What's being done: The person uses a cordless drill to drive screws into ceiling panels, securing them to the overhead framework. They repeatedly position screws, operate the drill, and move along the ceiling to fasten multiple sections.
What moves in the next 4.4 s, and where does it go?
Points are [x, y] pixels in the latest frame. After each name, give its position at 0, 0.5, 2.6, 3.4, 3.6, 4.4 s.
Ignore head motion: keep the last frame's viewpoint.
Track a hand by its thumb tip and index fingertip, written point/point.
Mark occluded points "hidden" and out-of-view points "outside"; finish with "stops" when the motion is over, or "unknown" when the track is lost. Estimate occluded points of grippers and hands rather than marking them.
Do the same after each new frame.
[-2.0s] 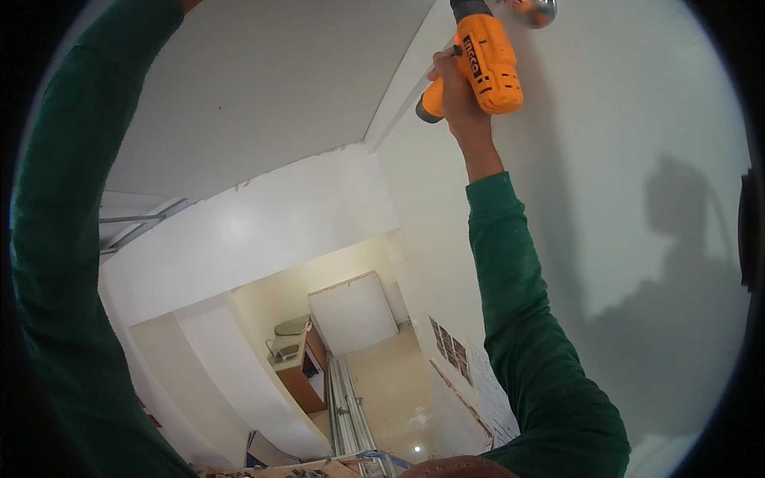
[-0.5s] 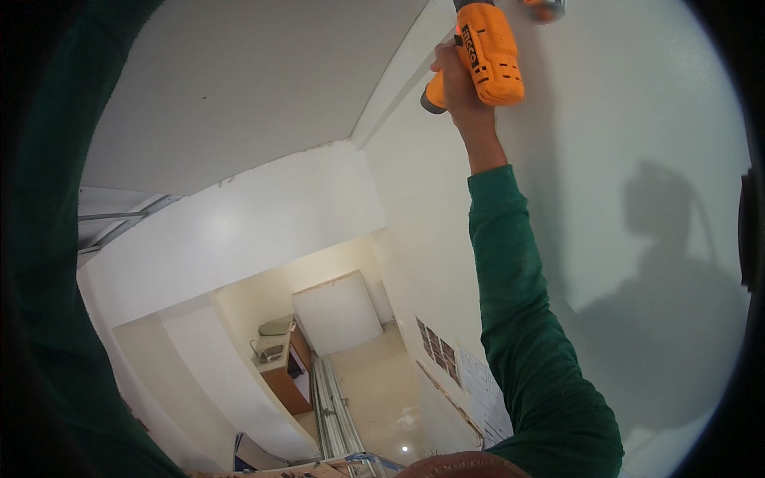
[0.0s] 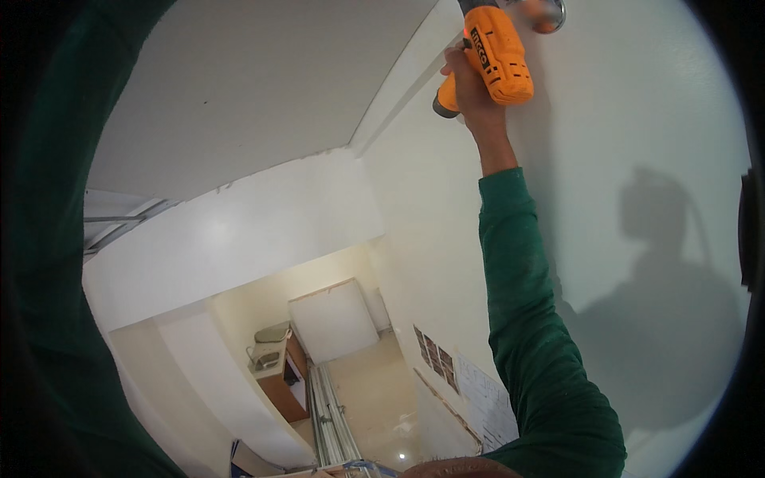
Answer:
orange cordless drill: [495, 54] [497, 56] [505, 60] [399, 414] [400, 413] [437, 405]
left hand: outside outside outside [397, 384]/[400, 388] [404, 384]/[413, 394] [430, 399]/[448, 398]
right hand: [447, 52]/[455, 52] [455, 59]/[462, 56] [462, 69]/[472, 55] [393, 417]/[393, 397] [400, 418]/[401, 393] [431, 415]/[440, 395]

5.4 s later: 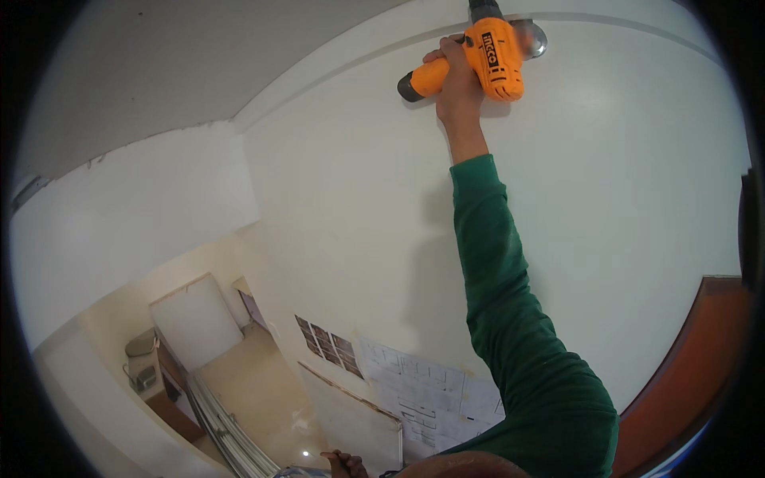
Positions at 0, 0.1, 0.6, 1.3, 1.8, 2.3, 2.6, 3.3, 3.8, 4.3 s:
orange cordless drill: [491, 57] [489, 56] [492, 53] [488, 52] [487, 50] [486, 50] [493, 106] [354, 327] [343, 335] [342, 352]
small black screw: hidden hidden hidden hidden hidden hidden hidden [270, 261] [270, 281] hidden
left hand: [331, 451]/[343, 454] [333, 448]/[344, 454] [337, 447]/[344, 452] [344, 451]/[344, 447] [347, 455]/[347, 452] [347, 456]/[350, 457] [329, 441]/[335, 443] [264, 257]/[273, 262] [260, 279]/[268, 279] [270, 280]/[282, 288]
right hand: [443, 45]/[452, 42] [443, 42]/[453, 39] [446, 36]/[454, 34] [441, 34]/[450, 33] [440, 34]/[451, 33] [441, 37]/[452, 31] [443, 93]/[454, 75] [322, 342]/[325, 337] [319, 353]/[326, 355] [336, 351]/[333, 336]

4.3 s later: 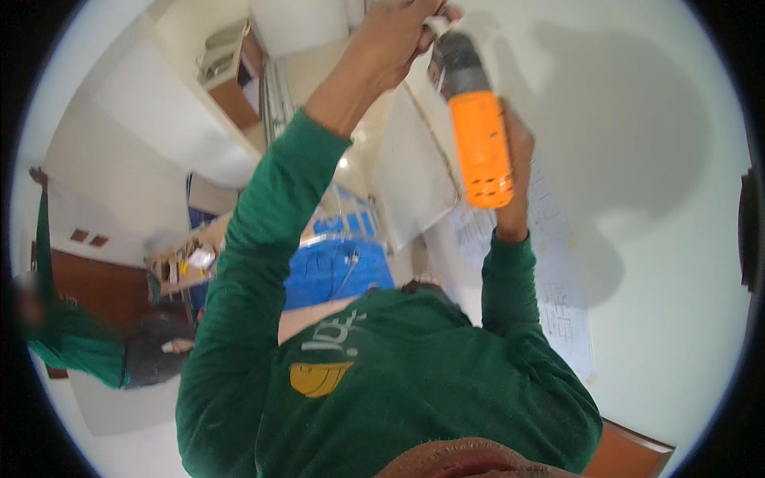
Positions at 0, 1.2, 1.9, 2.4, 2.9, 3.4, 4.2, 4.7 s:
orange cordless drill: [477, 129] [598, 114] [590, 17] outside outside outside outside outside
left hand: outside/[451, 12] outside unknown
right hand: [471, 124]/[479, 104] [550, 107]/[557, 95] outside outside outside outside outside unknown

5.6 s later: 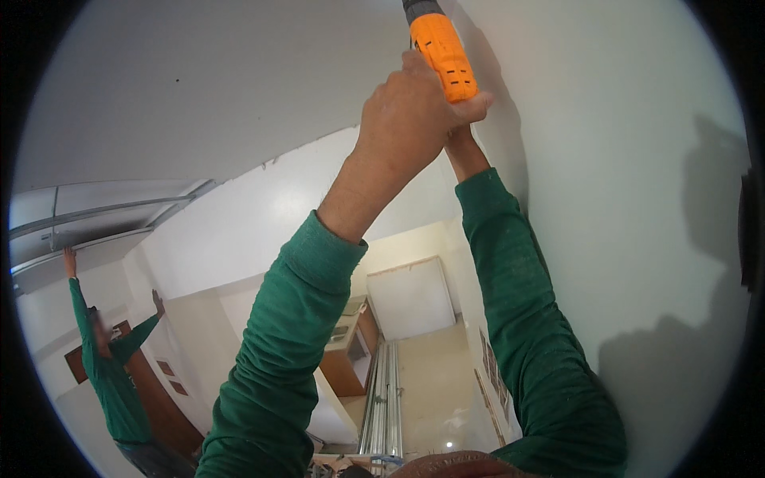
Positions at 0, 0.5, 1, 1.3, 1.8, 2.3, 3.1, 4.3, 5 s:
orange cordless drill: [441, 50] [441, 47] [438, 45] [439, 43] [433, 43] [434, 41] [430, 444] [431, 450] [450, 434]
left hand: [484, 112]/[423, 82] [480, 110]/[416, 71] [482, 105]/[416, 74] [483, 106]/[419, 76] [480, 99]/[413, 80] [472, 100]/[408, 84] [445, 444]/[449, 438] [449, 459]/[448, 447] [430, 428]/[444, 435]
right hand: [450, 70]/[425, 58] [431, 68]/[422, 52] [412, 65]/[420, 53] [409, 67]/[422, 52] [396, 69]/[422, 43] [401, 67]/[422, 41] [435, 452]/[434, 430] [435, 458]/[438, 438] [441, 433]/[449, 426]

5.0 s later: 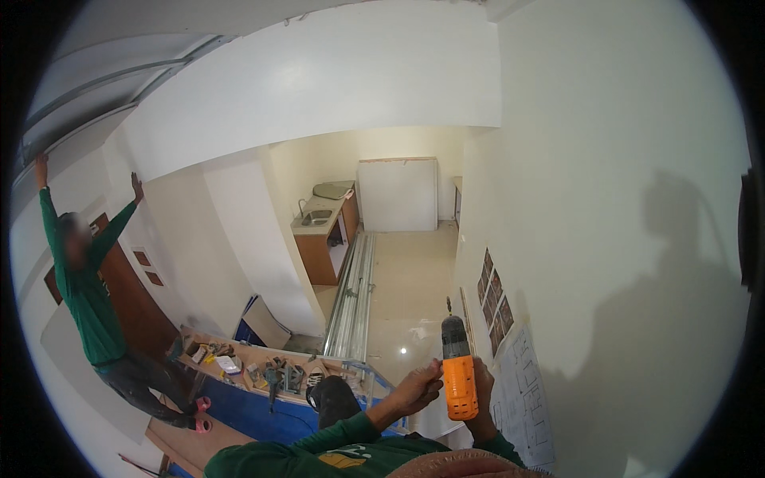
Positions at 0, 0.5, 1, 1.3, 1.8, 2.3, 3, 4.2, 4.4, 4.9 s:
orange cordless drill: [458, 374] [500, 289] [565, 35] [557, 32] [544, 27] [542, 21] stops
left hand: [434, 361]/[447, 370] [434, 186]/[436, 196] outside outside outside outside outside stops
right hand: [450, 371]/[459, 364] [469, 281]/[488, 273] [530, 27]/[541, 27] [528, 23]/[534, 27] [516, 21]/[523, 21] [509, 13]/[514, 14] stops

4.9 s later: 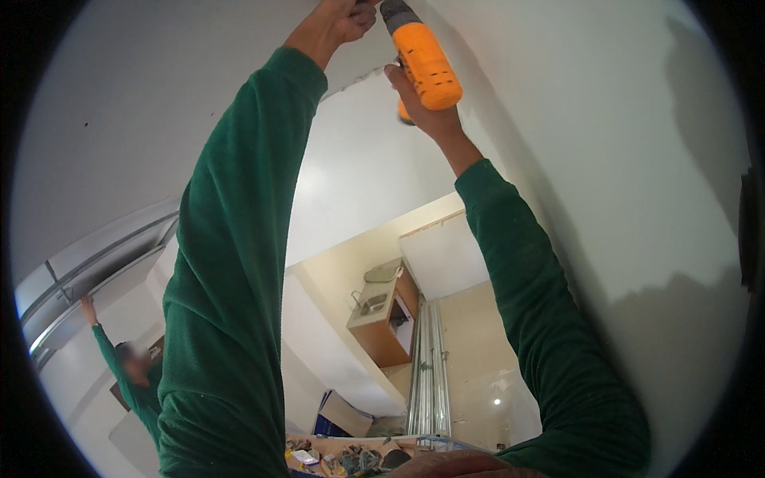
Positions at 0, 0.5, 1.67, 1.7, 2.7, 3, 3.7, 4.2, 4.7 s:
orange cordless drill: [423, 60] [441, 50] [437, 65] [438, 65] [435, 62] [432, 60] [432, 59] [428, 60] [423, 56]
left hand: outside outside outside/[395, 5] outside/[396, 3] outside/[371, 5] outside outside outside outside
right hand: [386, 72]/[398, 61] [394, 67]/[402, 61] [398, 80]/[408, 72] [398, 79]/[407, 71] [400, 71]/[406, 72] [398, 73]/[405, 68] [401, 73]/[410, 61] [399, 72]/[408, 56] [401, 65]/[408, 57]

